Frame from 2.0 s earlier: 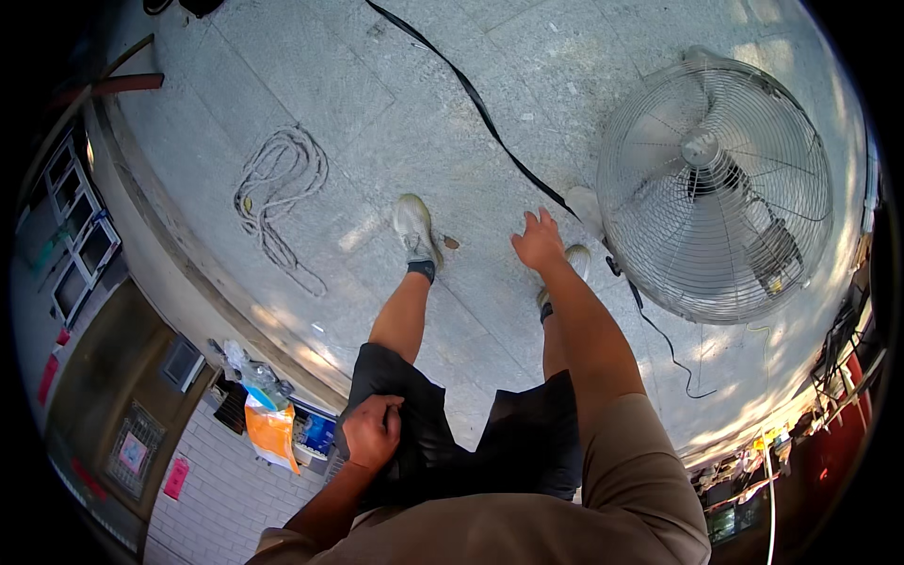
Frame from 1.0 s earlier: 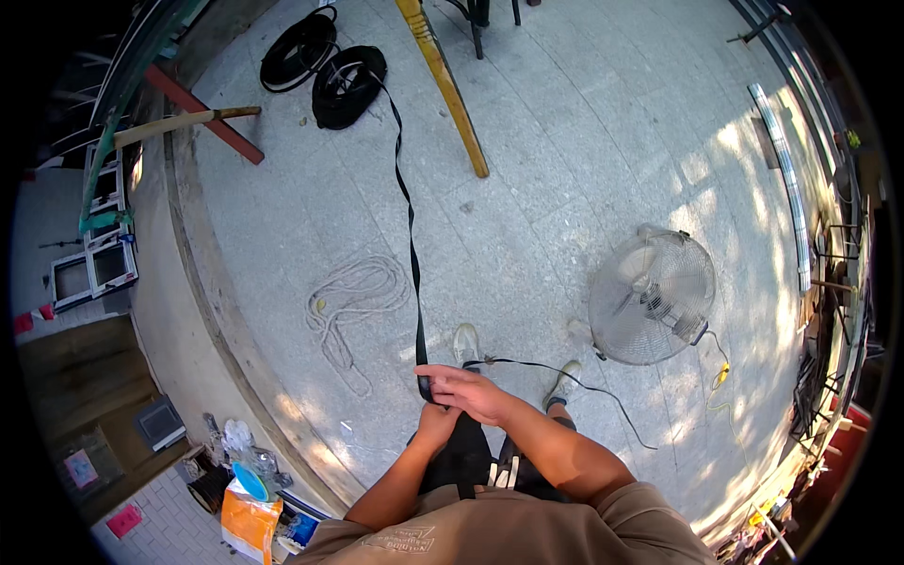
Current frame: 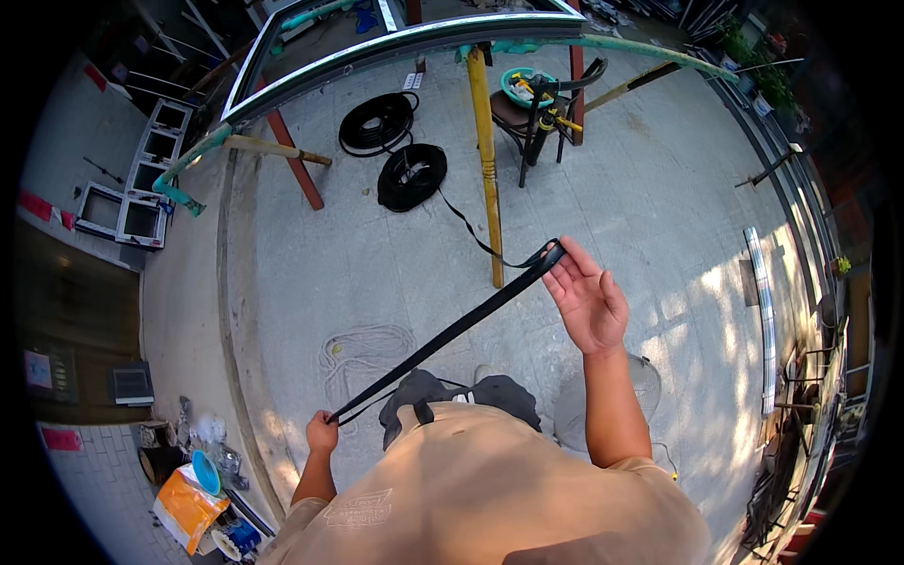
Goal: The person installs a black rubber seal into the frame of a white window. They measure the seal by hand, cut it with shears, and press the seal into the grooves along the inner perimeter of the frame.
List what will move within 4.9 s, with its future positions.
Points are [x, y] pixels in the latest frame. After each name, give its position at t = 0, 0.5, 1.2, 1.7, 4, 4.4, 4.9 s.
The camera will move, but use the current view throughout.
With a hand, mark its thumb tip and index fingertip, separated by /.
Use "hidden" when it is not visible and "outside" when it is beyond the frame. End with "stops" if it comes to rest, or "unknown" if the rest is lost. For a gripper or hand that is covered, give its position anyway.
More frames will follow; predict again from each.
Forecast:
black rubber seal strip: [452, 332] [388, 258] [325, 244] [345, 214] [378, 171] [441, 138] [443, 154]
left hand: [335, 418]/[330, 419] [239, 324]/[253, 322] [204, 170]/[219, 175] [264, 267]/[274, 264] [360, 175]/[370, 180] [362, 199]/[369, 206] [362, 227]/[368, 233]
right hand: [611, 271]/[563, 240] [530, 171]/[505, 159] [458, 188]/[450, 194] [404, 148]/[400, 158] [485, 155]/[489, 167] [523, 97]/[526, 99] [553, 125]/[556, 126]

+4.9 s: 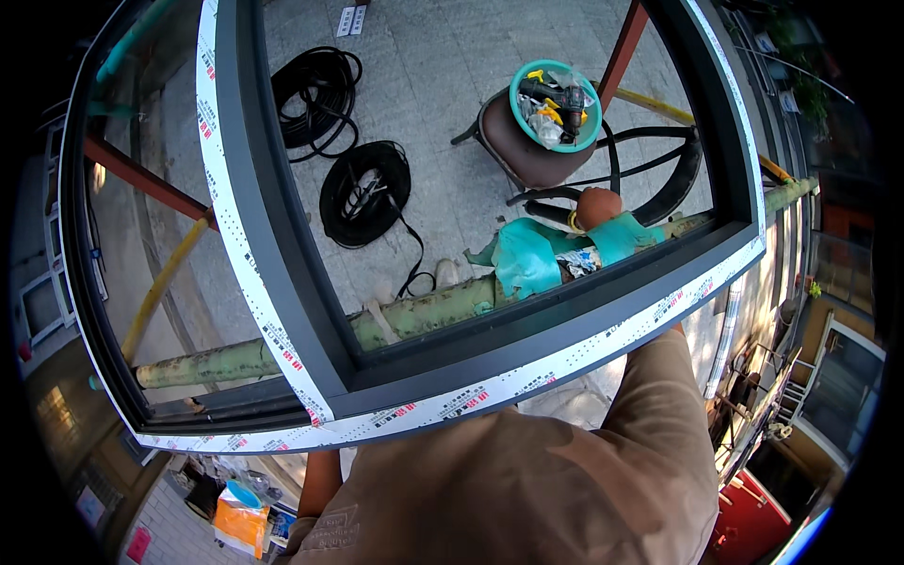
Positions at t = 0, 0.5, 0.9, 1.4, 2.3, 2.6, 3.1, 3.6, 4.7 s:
black rubber seal strip: [417, 261] [410, 271] [410, 269] [411, 254] [410, 251] [379, 284] [323, 350] [333, 339] [373, 388]
left hand: [340, 396]/[349, 399] [349, 411]/[359, 413] [353, 418]/[363, 418] [354, 422]/[365, 421] [356, 419]/[366, 416] [348, 401]/[359, 401] [318, 374]/[330, 378] [327, 376]/[334, 378] [365, 417]/[366, 417]
right hand: [584, 209]/[587, 206] [588, 209]/[589, 205] [549, 197]/[550, 192] [511, 210]/[514, 204] [475, 220]/[489, 221] [534, 207]/[539, 191] [550, 349]/[553, 343] [467, 379]/[470, 371] [347, 445]/[373, 417]

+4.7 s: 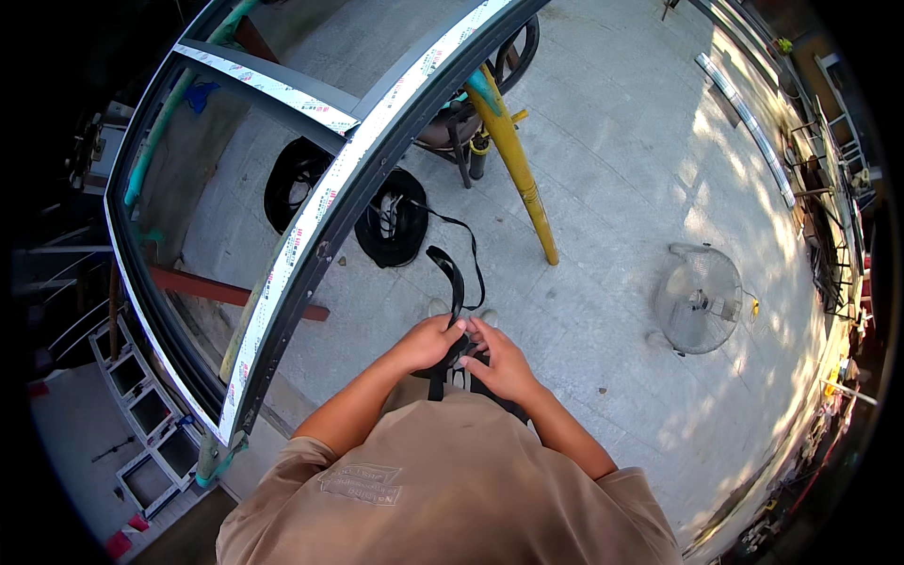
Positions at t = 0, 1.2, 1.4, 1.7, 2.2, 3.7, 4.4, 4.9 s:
black rubber seal strip: [455, 285] [432, 331] [422, 307] [411, 255] [404, 266] [340, 237] [335, 223] [299, 203]
large black shears: hidden [386, 214] [386, 214] [386, 214] [386, 214] [396, 203] [364, 205] [305, 186]
left hand: [465, 322]/[470, 332] [423, 323]/[420, 331] [397, 314]/[396, 320] [387, 297]/[387, 300] [385, 264]/[384, 268] [319, 237]/[327, 240] [334, 231]/[339, 238] [319, 223]/[324, 224]
right hand: [462, 363]/[473, 319] [445, 348]/[450, 337] [444, 335]/[447, 328] [441, 308]/[444, 307] [442, 287]/[449, 279] [385, 217]/[395, 209] [371, 208]/[373, 209] [309, 180]/[310, 179]

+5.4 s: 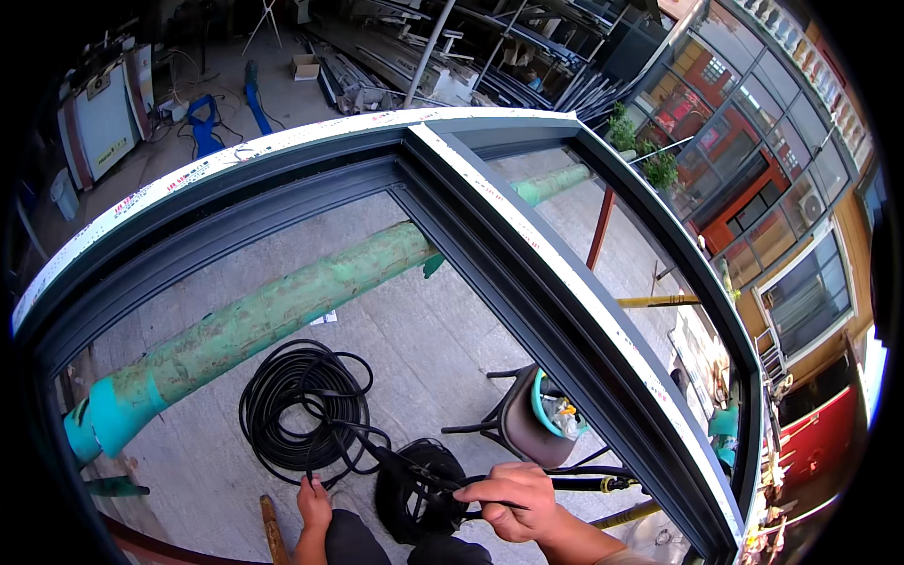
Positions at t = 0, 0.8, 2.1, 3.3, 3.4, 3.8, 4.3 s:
black rubber seal strip: [381, 452] [475, 410] [644, 490] [679, 510] [672, 506] [645, 527] outside
large black shears: [445, 497] [637, 398] [754, 420] [715, 490] [716, 490] [738, 495] [755, 481]
left hand: [316, 480]/[318, 478] [385, 437]/[382, 433] [465, 430]/[460, 442] [704, 399]/[672, 375] [700, 398]/[664, 374] [684, 459]/[665, 450] [724, 514]/[688, 528]
right hand: [480, 512]/[460, 493] [729, 356]/[698, 370] [776, 403]/[747, 408] [732, 509]/[726, 505] [734, 505]/[726, 504] [755, 497]/[742, 502] [776, 448]/[754, 459]

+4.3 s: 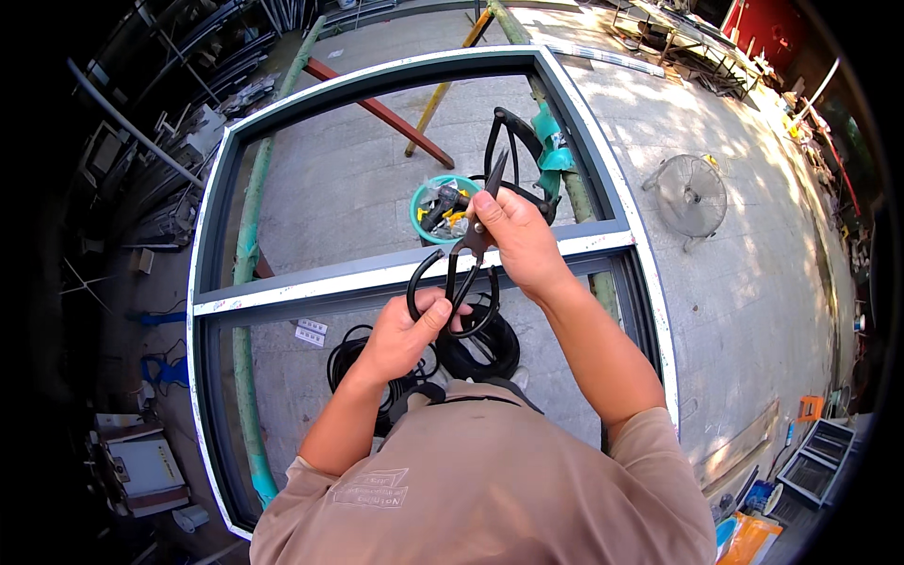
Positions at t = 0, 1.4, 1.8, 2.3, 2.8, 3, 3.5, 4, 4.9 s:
black rubber seal strip: [417, 370] [405, 352] [405, 347] [351, 346] [342, 347] [372, 331] [359, 334] [346, 337] [315, 371]
large black shears: [473, 243] [553, 188] [626, 184] [623, 177] [628, 172] [638, 179] [635, 174] [633, 170] [452, 205]
left hand: [445, 301]/[459, 310] [380, 331]/[397, 322] [378, 326]/[389, 315] [297, 321]/[308, 304] [306, 321]/[316, 306] [351, 325]/[361, 312] [347, 338]/[351, 321] [323, 349]/[328, 334] [263, 364]/[269, 343]
right hand: [478, 193]/[467, 218] [574, 217]/[565, 250] [643, 196]/[643, 225] [641, 185]/[655, 192] [655, 178]/[667, 189] [665, 183]/[675, 191] [663, 178]/[674, 182] [637, 175]/[651, 176] [468, 228]/[464, 212]

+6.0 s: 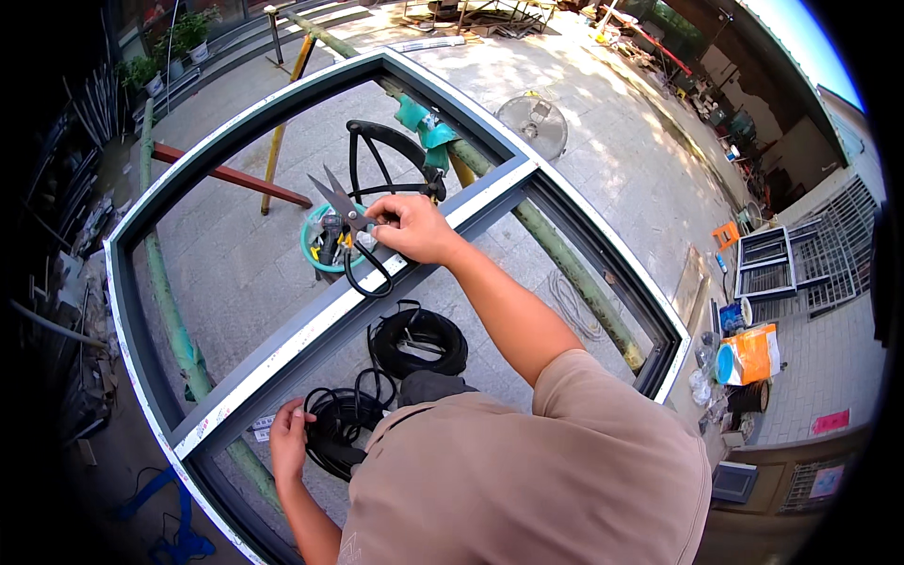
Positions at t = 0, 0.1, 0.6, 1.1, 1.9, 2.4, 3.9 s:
black rubber seal strip: [346, 395] [358, 396] [314, 428] [323, 422] [334, 427] [313, 392] [340, 420]
large black shears: [353, 223] [359, 221] [310, 390] [300, 404] [313, 380] [286, 381] [240, 437]
left hand: [298, 410]/[301, 400] [303, 404]/[307, 393] [278, 427]/[310, 388] [280, 403]/[311, 384] [297, 389]/[317, 366] [384, 411]/[382, 390] [409, 415]/[404, 400]
right hand: [379, 234]/[374, 220] [379, 234]/[375, 222] [336, 389]/[319, 378] [348, 415]/[313, 372] [318, 382]/[303, 363] [281, 374]/[271, 366] [233, 448]/[231, 431]

